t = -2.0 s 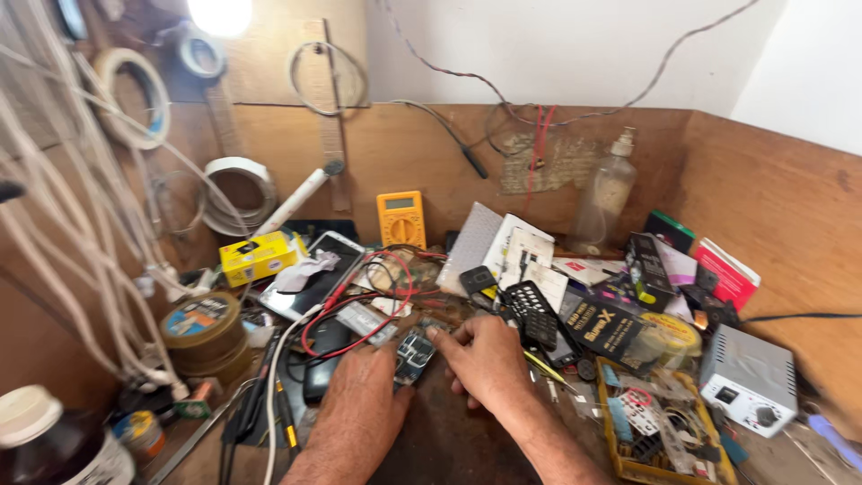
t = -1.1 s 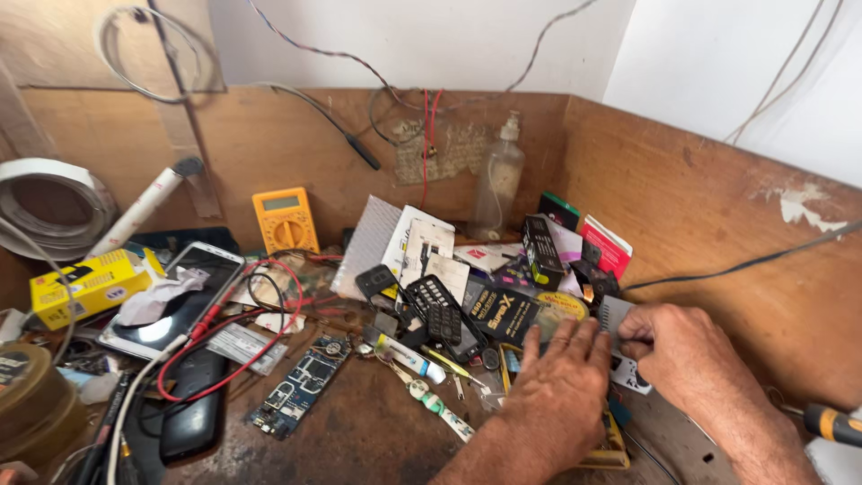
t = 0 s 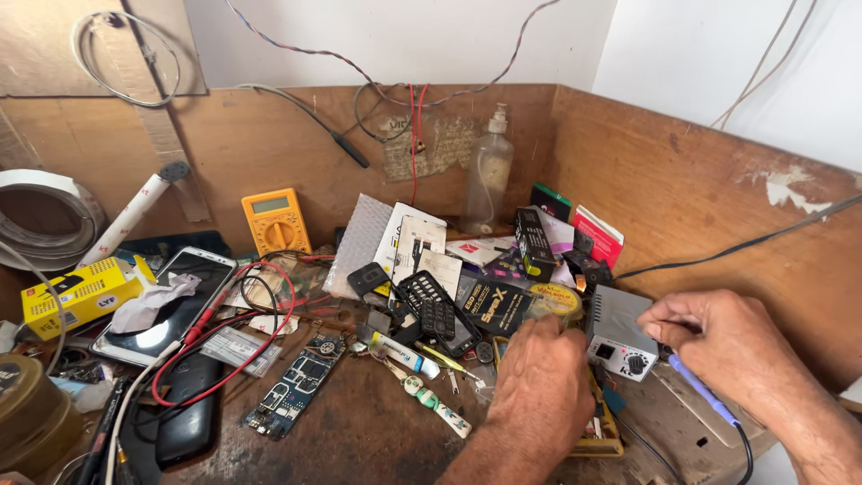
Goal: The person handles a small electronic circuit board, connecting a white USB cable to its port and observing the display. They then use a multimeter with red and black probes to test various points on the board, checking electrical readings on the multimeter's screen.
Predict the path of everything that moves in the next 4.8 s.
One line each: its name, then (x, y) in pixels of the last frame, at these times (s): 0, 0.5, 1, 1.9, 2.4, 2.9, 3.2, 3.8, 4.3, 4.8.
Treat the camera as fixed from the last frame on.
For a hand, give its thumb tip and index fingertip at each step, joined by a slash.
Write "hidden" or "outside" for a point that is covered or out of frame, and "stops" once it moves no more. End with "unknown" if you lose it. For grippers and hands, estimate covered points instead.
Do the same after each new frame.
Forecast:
small blue circuit board: (296, 385) (296, 385) (296, 385) (342, 353) (326, 376) (320, 386) (323, 387) (322, 384) (328, 385) (327, 391)
white and green toothbrush: (428, 399) (428, 399) (428, 399) (428, 399) (421, 382) (428, 392) (433, 393) (426, 401) (426, 401) (413, 392)
left hand: (575, 367)/(573, 357) (638, 403)/(608, 390) (634, 391)/(621, 382) (357, 362)/(336, 328) (322, 406)/(291, 342) (305, 445)/(268, 371) (296, 447)/(265, 378) (298, 443)/(271, 362) (305, 438)/(277, 375) (188, 317)/(183, 322)
right hand: (649, 327)/(649, 325) (654, 332)/(645, 320) (659, 334)/(646, 325) (426, 363)/(439, 349) (427, 392)/(423, 361) (418, 397)/(427, 373) (418, 394)/(430, 375) (406, 404)/(419, 368) (409, 401)/(421, 380) (410, 389)/(418, 372)

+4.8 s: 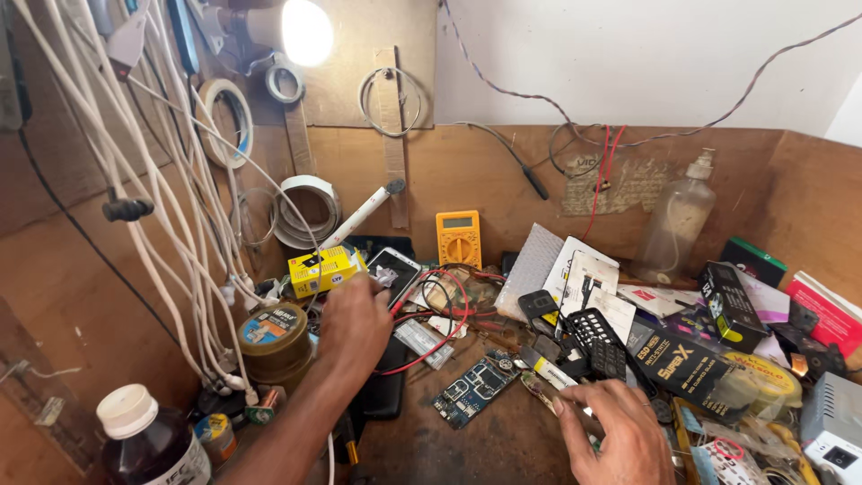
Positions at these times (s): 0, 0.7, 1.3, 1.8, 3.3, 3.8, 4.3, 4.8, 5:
red multimeter probe: (397, 306) hidden hidden hidden (495, 324) (490, 344) (497, 346) stops
black multimeter probe: hidden hidden hidden hidden (489, 331) (484, 345) (490, 347) stops
white and green toothbrush: (563, 408) (578, 409) (579, 409) (580, 413) hidden hidden hidden hidden hidden
left hand: (385, 292)/(379, 295) (426, 278)/(425, 265) (437, 278)/(445, 272) (430, 219)/(426, 211) (439, 271)/(449, 265) (463, 265)/(463, 258) (464, 261)/(466, 254) (468, 237)/(456, 241) (467, 238)/(454, 244)
right hand: (558, 405)/(568, 391) (562, 395)/(563, 378) (562, 397)/(566, 385) (566, 398)/(567, 388) (492, 350)/(484, 350) (489, 354)/(491, 346) stops

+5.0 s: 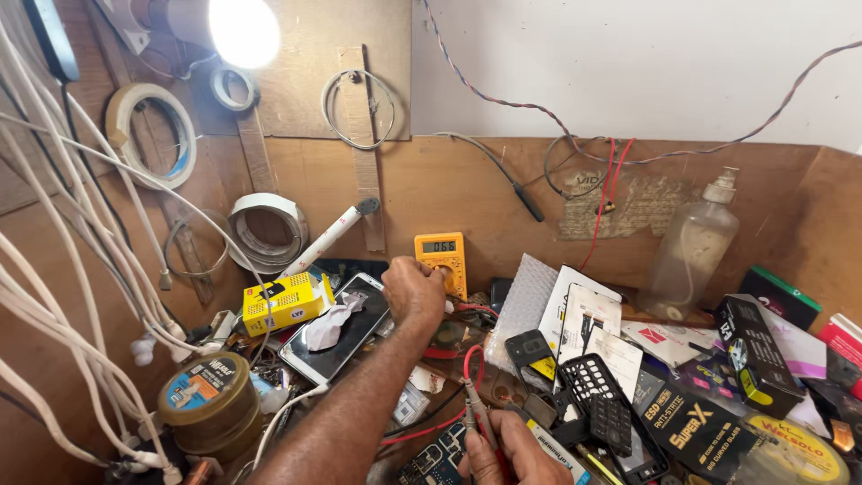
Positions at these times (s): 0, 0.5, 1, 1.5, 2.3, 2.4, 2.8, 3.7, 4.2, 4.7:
small blue circuit board: (436, 461) (436, 461) (436, 461) (436, 461) (436, 461) (454, 465) outside outside outside outside
red multimeter probe: (480, 414) (483, 415) (485, 415) (497, 407) (523, 415) (522, 418) (532, 425) (497, 458) (524, 468) (512, 463)
black multimeter probe: (470, 418) (473, 420) (474, 420) (486, 412) (430, 461) (432, 457) (421, 458) (410, 463) (371, 432) (402, 413)
yellow multimeter's rotary dial: (442, 273) (439, 277) (440, 276) (431, 290) stops
left hand: (445, 271)/(429, 279) (440, 275)/(429, 283) (424, 290)/(431, 281) (427, 301)/(429, 299) (410, 470)/(395, 454) outside/(406, 468) outside/(389, 464) outside/(405, 466) (388, 445)/(408, 439) (414, 431)/(415, 437)
right hand: (470, 427)/(475, 415) (471, 427)/(476, 416) (474, 427)/(479, 415) (486, 418)/(487, 418) (508, 433)/(505, 440) (508, 437)/(504, 442) (516, 437)/(508, 446) (477, 456)/(499, 466) (523, 424)/(506, 450) (513, 432)/(498, 463)

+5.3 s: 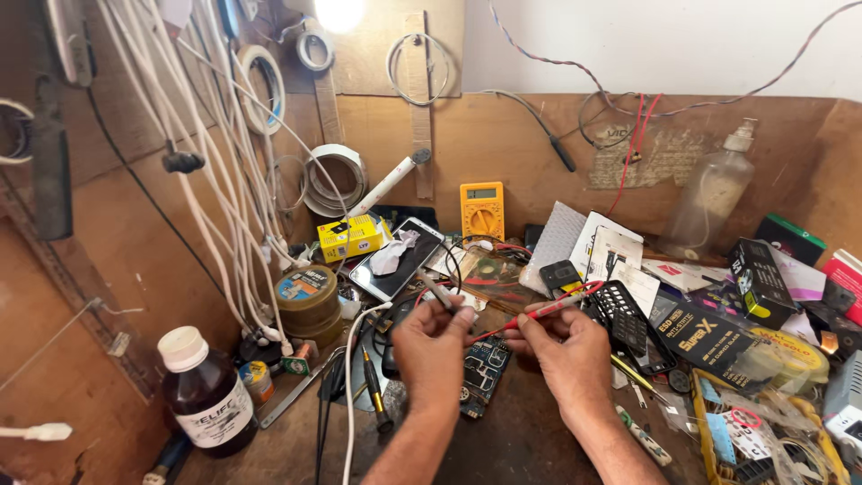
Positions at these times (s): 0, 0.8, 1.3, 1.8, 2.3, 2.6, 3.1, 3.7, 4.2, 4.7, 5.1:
red multimeter probe: (533, 315) (529, 295) (536, 314) (537, 296) (475, 275) (462, 292) (424, 301) (448, 306) (447, 313) (447, 319) (449, 321)
black multimeter probe: (442, 295) (449, 305) (446, 310) (448, 287) (494, 270) (493, 286) (527, 273) (514, 260) (537, 311) (535, 320) (533, 320)
left hand: (468, 308)/(463, 300) (476, 316)/(466, 317) (474, 322)/(463, 319) (461, 301)/(462, 301) (482, 300)/(466, 285) (482, 302)/(489, 296) (416, 281)/(426, 283) (468, 310)/(459, 303) (460, 317)/(448, 309) (465, 322)/(448, 313) (468, 326)/(449, 326)
right hand: (525, 317)/(524, 314) (512, 301)/(513, 301) (528, 314)/(528, 317) (532, 294)/(533, 279) (499, 293)/(482, 297) (498, 304)/(480, 310) (514, 274)/(520, 300) (510, 290)/(513, 297) (524, 329)/(522, 322) (509, 336)/(514, 326) (508, 336)/(515, 327)

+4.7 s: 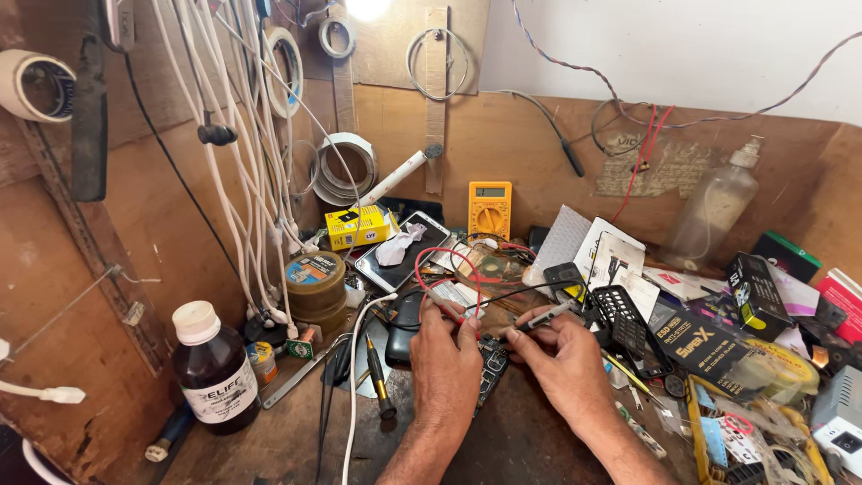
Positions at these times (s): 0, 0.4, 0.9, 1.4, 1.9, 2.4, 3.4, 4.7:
black multimeter probe: (539, 321) (536, 321) (537, 324) (546, 324) (545, 336) (541, 339) (550, 337) (544, 339)

